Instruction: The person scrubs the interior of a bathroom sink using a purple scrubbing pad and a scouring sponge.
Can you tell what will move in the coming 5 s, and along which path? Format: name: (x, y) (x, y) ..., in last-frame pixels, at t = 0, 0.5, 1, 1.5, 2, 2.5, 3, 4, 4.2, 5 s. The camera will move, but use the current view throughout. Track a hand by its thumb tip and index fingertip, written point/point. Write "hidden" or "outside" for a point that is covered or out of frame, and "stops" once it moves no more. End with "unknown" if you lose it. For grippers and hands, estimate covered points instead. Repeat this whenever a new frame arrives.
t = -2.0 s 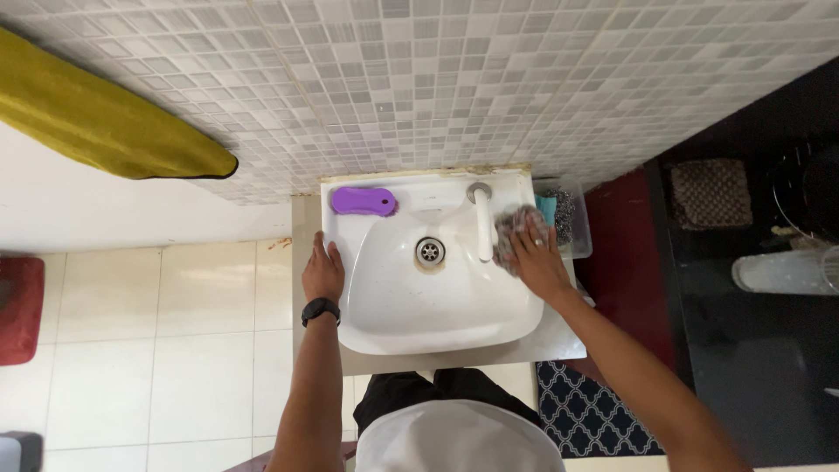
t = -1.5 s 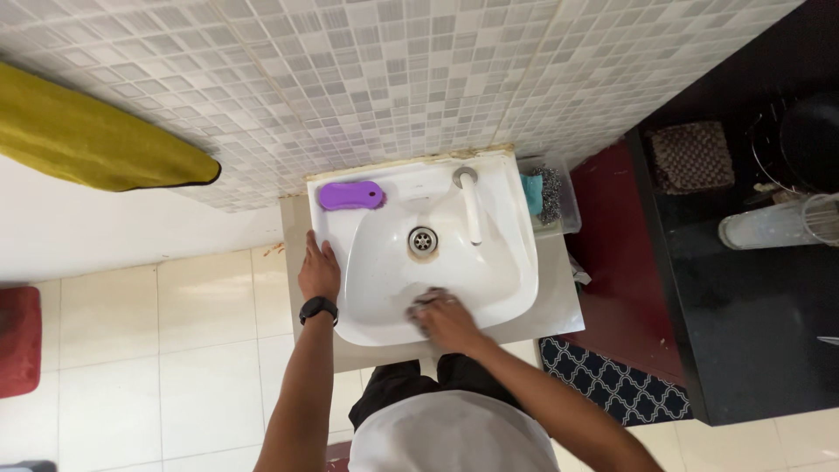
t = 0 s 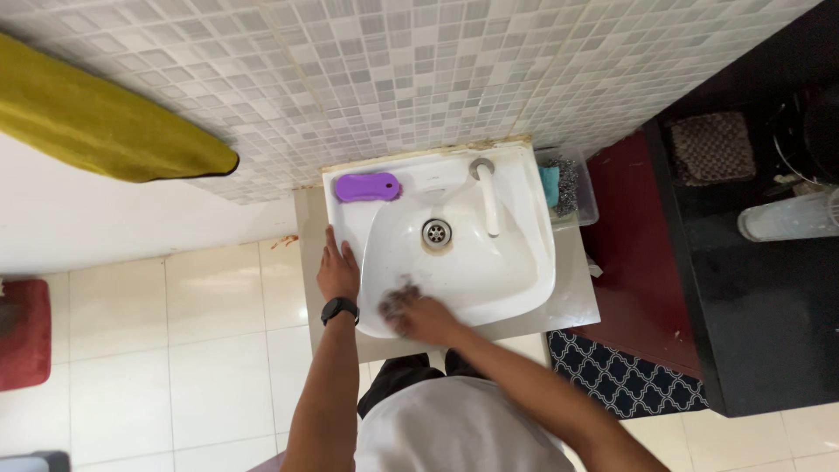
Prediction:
gray scouring cloth: (400, 304) (482, 280) (394, 305) (467, 266) (375, 286) (383, 279) (486, 265) (429, 285) (422, 313) (350, 225)
left hand: (346, 244)/(328, 226) (345, 246)/(327, 228) (342, 246)/(330, 226) (339, 245)/(329, 226) (341, 246)/(329, 226) (335, 246)/(328, 224) (335, 246)/(329, 230) (332, 250)/(330, 238) (333, 252)/(331, 241) (332, 260)/(334, 250)
right hand: (400, 328)/(397, 304) (475, 296)/(471, 280) (410, 332)/(401, 300) (459, 287)/(459, 272) (374, 285)/(369, 283) (375, 295)/(382, 270) (476, 277)/(473, 254) (418, 300)/(415, 290) (433, 323)/(424, 313) (345, 251)/(347, 226)

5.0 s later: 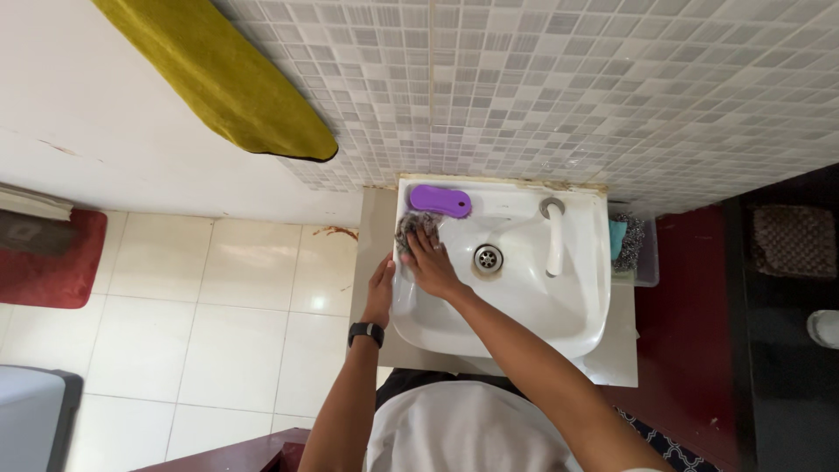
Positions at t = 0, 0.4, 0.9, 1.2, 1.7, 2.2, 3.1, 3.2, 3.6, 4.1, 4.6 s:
gray scouring cloth: (416, 233) (425, 332) (522, 295) (432, 320) (515, 275) (461, 234) (519, 265) (524, 251) (443, 232) (500, 202) (509, 199)
left hand: (391, 262)/(393, 253) (394, 252)/(395, 250) (405, 249)/(395, 244) (405, 247)/(395, 241) (404, 244)/(394, 240) (401, 243)/(391, 239) (403, 244)/(393, 241) (404, 245)/(394, 241) (395, 254)/(391, 248) stops
right hand: (405, 257)/(412, 233) (430, 358)/(423, 340) (512, 319)/(510, 302) (442, 333)/(430, 325) (508, 279)/(512, 263) (471, 222)/(468, 221) (511, 279)/(515, 264) (519, 255)/(528, 245) (439, 241)/(446, 231) (496, 213)/(506, 200) (503, 205)/(515, 196)

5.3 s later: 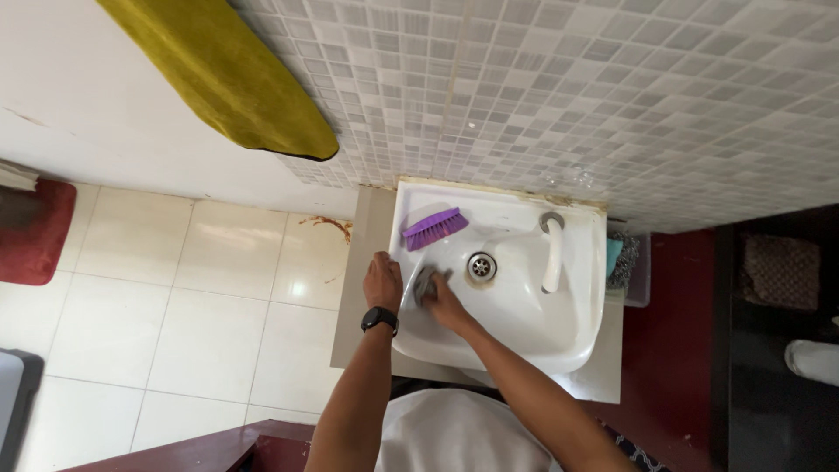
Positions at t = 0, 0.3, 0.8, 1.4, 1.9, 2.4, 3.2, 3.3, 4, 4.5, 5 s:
gray scouring cloth: (427, 285) (499, 333) (619, 335) (605, 366) stops
purple scrub brush: (434, 228) (434, 228) (434, 228) (434, 228) (429, 270) (502, 321) (528, 312) (520, 310) (515, 307) (511, 314) (448, 323)
right hand: (427, 301)/(427, 280) (496, 345)/(493, 342) (604, 349)/(616, 333) (468, 258)/(475, 230) (429, 251)/(442, 244) (494, 315)/(494, 292) (517, 305)/(527, 283) (509, 306)/(522, 283) (504, 306)/(511, 278) (504, 314)/(504, 284) (434, 321)/(431, 295)

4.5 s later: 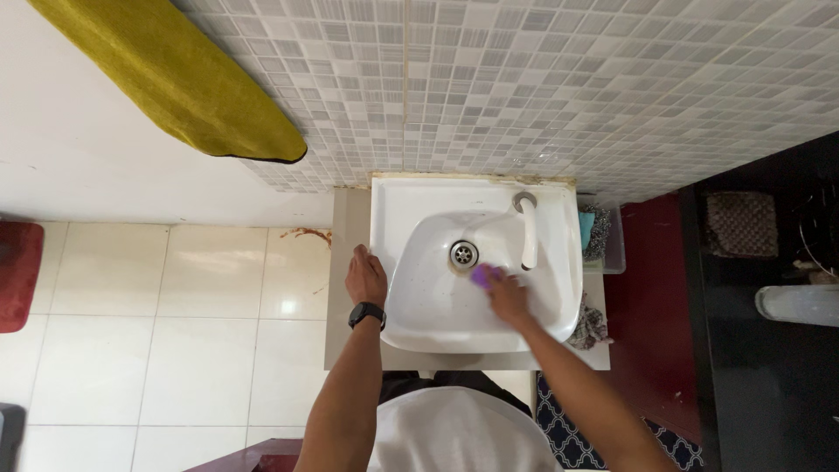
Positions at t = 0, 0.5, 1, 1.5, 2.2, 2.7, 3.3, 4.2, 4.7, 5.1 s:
purple scrub brush: (488, 278) (423, 294) (438, 306) (503, 296) (505, 296) (440, 307) (416, 311) (448, 314) (431, 310) (507, 289)
right hand: (489, 292)/(486, 263) (422, 307)/(416, 283) (440, 309)/(428, 293) (495, 300)/(492, 283) (499, 299)/(497, 283) (438, 318)/(430, 305) (420, 321)/(412, 305) (443, 315)/(434, 303) (433, 324)/(428, 313) (500, 297)/(493, 283)

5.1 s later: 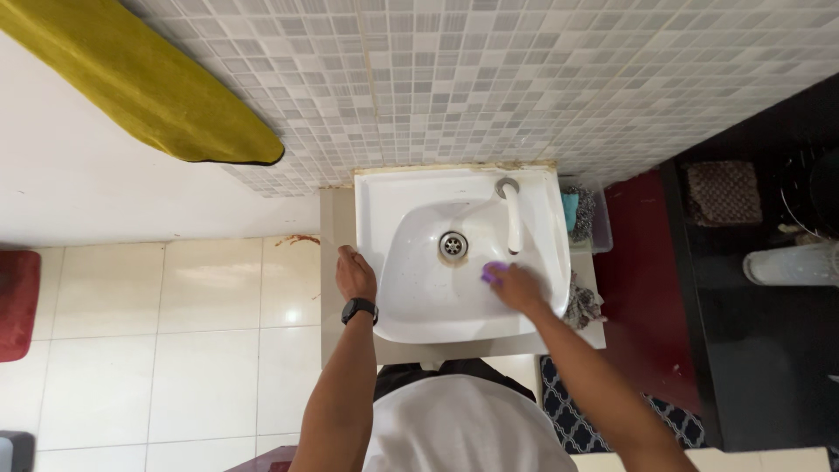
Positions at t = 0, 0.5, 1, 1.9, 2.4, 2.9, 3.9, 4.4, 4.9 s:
purple scrub brush: (496, 274) (408, 302) (469, 282) (411, 296) (497, 274) (452, 290) (488, 247) (462, 267) (415, 262)
right hand: (490, 282)/(482, 269) (408, 314)/(400, 299) (465, 292)/(456, 286) (412, 313)/(406, 294) (496, 286)/(492, 273) (445, 295)/(442, 278) (482, 260)/(481, 247) (457, 268)/(459, 251) (411, 271)/(414, 254)

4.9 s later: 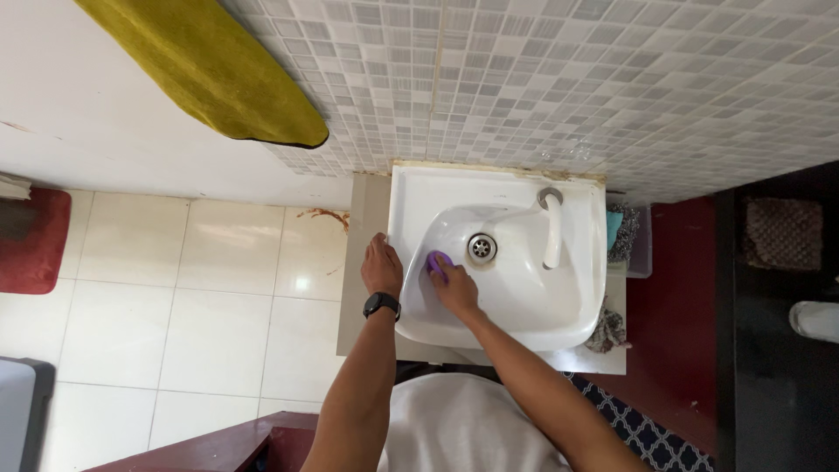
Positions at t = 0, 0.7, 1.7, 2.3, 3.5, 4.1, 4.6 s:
purple scrub brush: (439, 266) (439, 270) (520, 258) (484, 272) (472, 259) (521, 241) (444, 252)
right hand: (434, 275)/(439, 258) (434, 282)/(438, 263) (512, 271)/(513, 252) (478, 279)/(479, 258) (460, 273)/(465, 250) (509, 256)/(512, 234) (439, 261)/(444, 243)

